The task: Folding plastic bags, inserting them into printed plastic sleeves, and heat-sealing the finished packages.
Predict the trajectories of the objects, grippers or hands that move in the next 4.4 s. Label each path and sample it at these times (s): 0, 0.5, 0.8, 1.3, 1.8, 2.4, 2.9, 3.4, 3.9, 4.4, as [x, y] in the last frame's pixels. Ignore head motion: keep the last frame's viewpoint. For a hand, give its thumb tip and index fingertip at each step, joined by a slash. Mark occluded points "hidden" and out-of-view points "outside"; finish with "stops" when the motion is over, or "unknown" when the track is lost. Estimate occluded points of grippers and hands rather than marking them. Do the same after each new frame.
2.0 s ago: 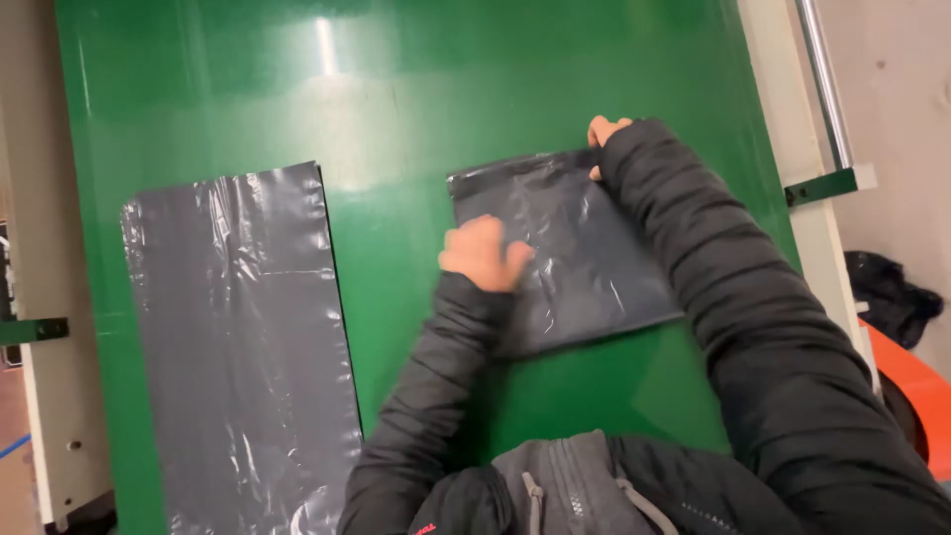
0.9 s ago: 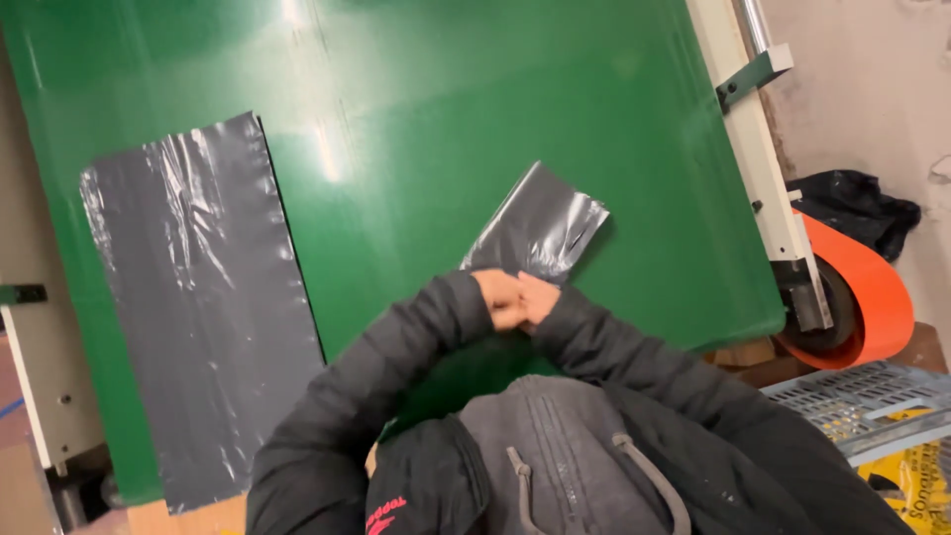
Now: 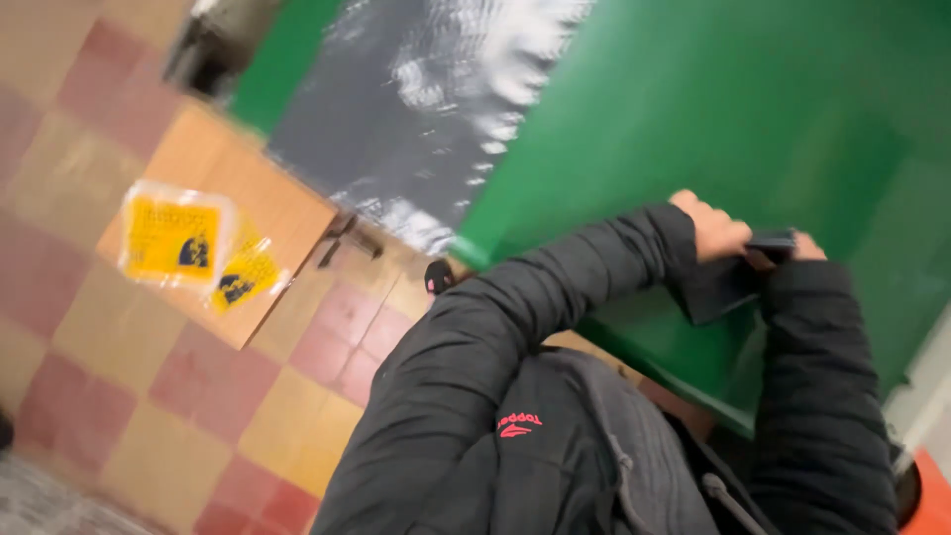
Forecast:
dark gray plastic bag bundle: [731, 276] [680, 237] [645, 209] stops
dark gray plastic bag bundle: [438, 97] [438, 97] [433, 71] [484, 27] [514, 19] [466, 40] [519, 93] [564, 106] [538, 120] [534, 125]
yellow printed plastic sleeve: [175, 238] [175, 238] [175, 238] [175, 238] [175, 238] [175, 238] [175, 238] [175, 238] [175, 238] [193, 212]
left hand: [730, 245]/[725, 234] [253, 220]/[243, 211] [332, 147]/[340, 125] outside outside [387, 34]/outside [486, 69]/[481, 94] [548, 51]/[534, 27] [357, 156]/[352, 156] [244, 227]/[230, 226]

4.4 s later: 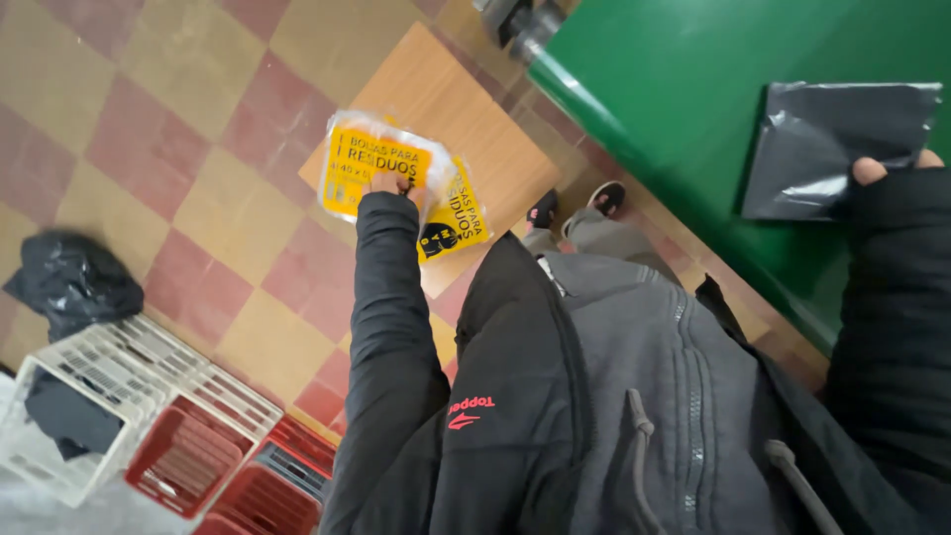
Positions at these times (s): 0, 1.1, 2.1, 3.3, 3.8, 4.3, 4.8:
dark gray plastic bag bundle: [835, 149] [761, 252] [723, 214] [673, 152] [676, 186] [714, 291] [894, 472]
yellow printed plastic sleeve: [377, 166] [786, 90] [857, 96] [709, 33] [740, 82] [767, 268] outside
left hand: [419, 184]/[406, 181] [739, 151]/[735, 140] [781, 172]/[809, 160] [602, 114]/[593, 100] [632, 141]/[622, 146] [645, 222]/[633, 232] [869, 421]/[853, 425]
right hand: [891, 156]/[902, 117] [813, 277]/[813, 245] [761, 193]/[781, 181] [749, 96]/[739, 98] [752, 162]/[740, 169] [789, 316]/[776, 324] [919, 529]/outside

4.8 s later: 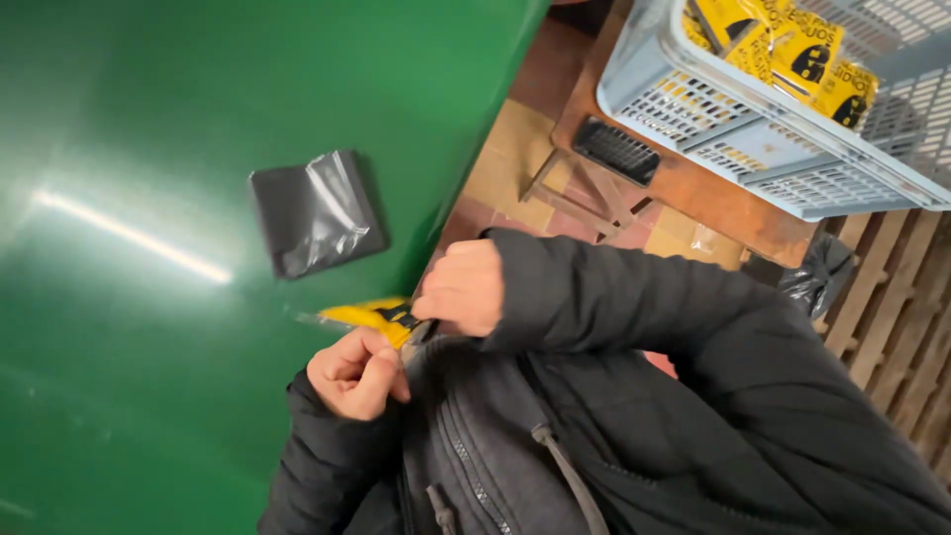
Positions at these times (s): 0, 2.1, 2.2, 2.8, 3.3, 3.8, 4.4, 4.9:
dark gray plastic bag bundle: [315, 214] [383, 242] [452, 222] [437, 324] [444, 338] [397, 138] [402, 165] [395, 188]
yellow printed plastic sleeve: [371, 317] [735, 29] hidden hidden hidden hidden hidden hidden
yellow printed plastic sleeve: outside outside outside outside outside [186, 309] [255, 206] [253, 196]
left hand: [386, 347]/[390, 365] [332, 252]/[321, 253] [411, 253]/[403, 252] [410, 534]/outside outside [246, 290]/[241, 293] [326, 210]/[304, 208] [312, 202]/[302, 203]
right hand: [444, 319]/[419, 309] [725, 43]/[725, 13] [604, 123]/[585, 47] [432, 307]/[400, 317] [443, 318]/[423, 314] [392, 105]/[357, 87] [389, 106]/[368, 97] [407, 142]/[408, 121]

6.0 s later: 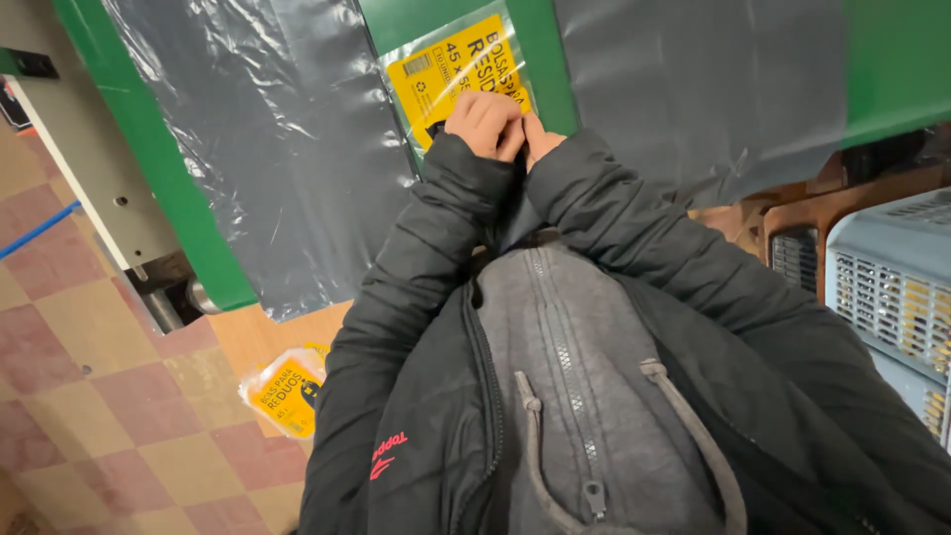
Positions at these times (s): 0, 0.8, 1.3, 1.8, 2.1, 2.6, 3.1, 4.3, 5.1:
dark gray plastic bag bundle: [517, 205] [505, 169] [523, 186] [565, 260] [736, 423] outside outside hidden hidden
yellow printed plastic sleeve: [458, 82] [450, 84] [479, 111] [559, 233] [836, 501] outside outside hidden hidden
dark gray plastic bag bundle: [701, 86] [701, 86] [701, 86] [701, 86] [701, 86] [701, 86] [701, 86] outside outside
left hand: [514, 124]/[511, 114] [435, 183]/[432, 173] [462, 208]/[467, 199] [469, 260]/[461, 252] [609, 375]/[609, 371] [898, 466]/[918, 476] outside [568, 160]/[603, 126] outside
right hand: [528, 144]/[525, 116] [526, 104]/[529, 106] [558, 128]/[561, 143] [642, 218]/[640, 235] [865, 446]/[864, 455] outside outside [765, 115]/[795, 82] outside

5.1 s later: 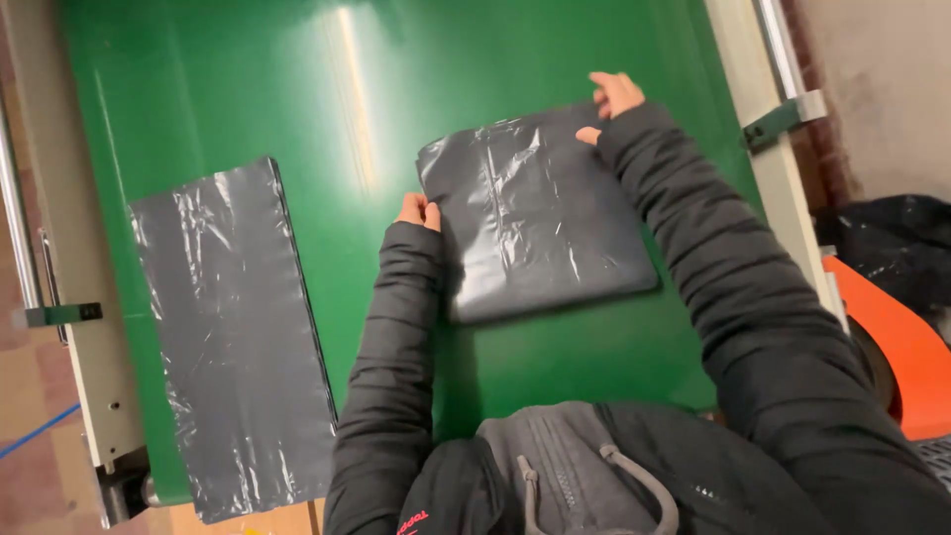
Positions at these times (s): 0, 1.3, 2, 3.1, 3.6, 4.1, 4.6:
dark gray plastic bag bundle: [535, 215] [576, 276] [571, 297] [563, 298] stops
dark gray plastic bag bundle: [235, 339] [235, 339] [235, 339] [276, 312] [297, 291] [293, 346] [325, 339]
left hand: [433, 206]/[426, 207] [535, 341]/[530, 333] [473, 358]/[453, 345] [172, 297]/[169, 293] [205, 258]/[197, 256] [184, 349]/[230, 322] [285, 422]/[293, 416]
right hand: [579, 135]/[597, 82] [546, 343]/[531, 324] [618, 324]/[638, 304] [321, 242]/[329, 227] [309, 223]/[309, 199] [340, 358]/[327, 359] [326, 422]/[298, 396]

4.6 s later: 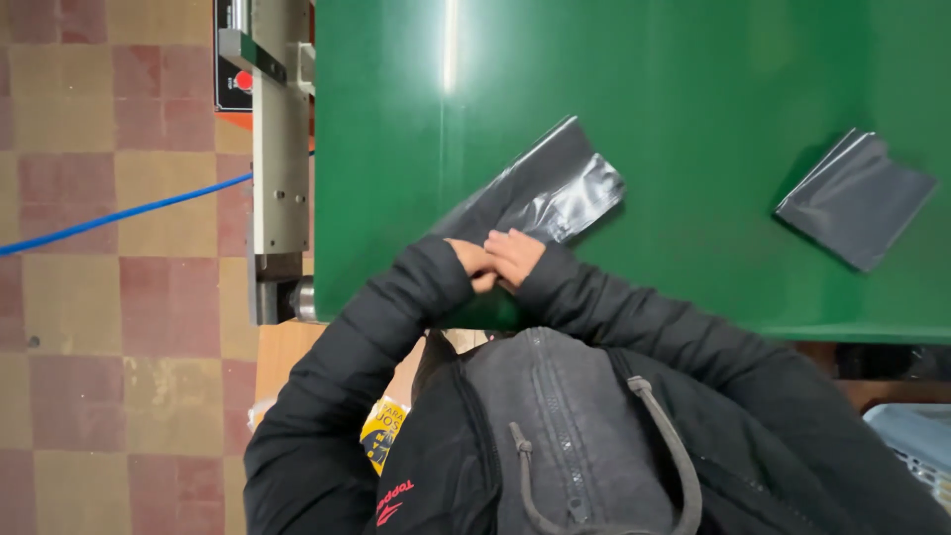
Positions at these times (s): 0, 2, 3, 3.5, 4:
dark gray plastic bag bundle: [538, 193] hidden [697, 309] [675, 254] [595, 284]
yellow printed plastic sleeve: hidden [311, 402] [601, 195] [603, 171] [604, 176]
left hand: [487, 268]/[483, 266] [344, 387]/[337, 393] [604, 248]/[590, 231] [609, 221]/[603, 214] [625, 222]/[625, 212]

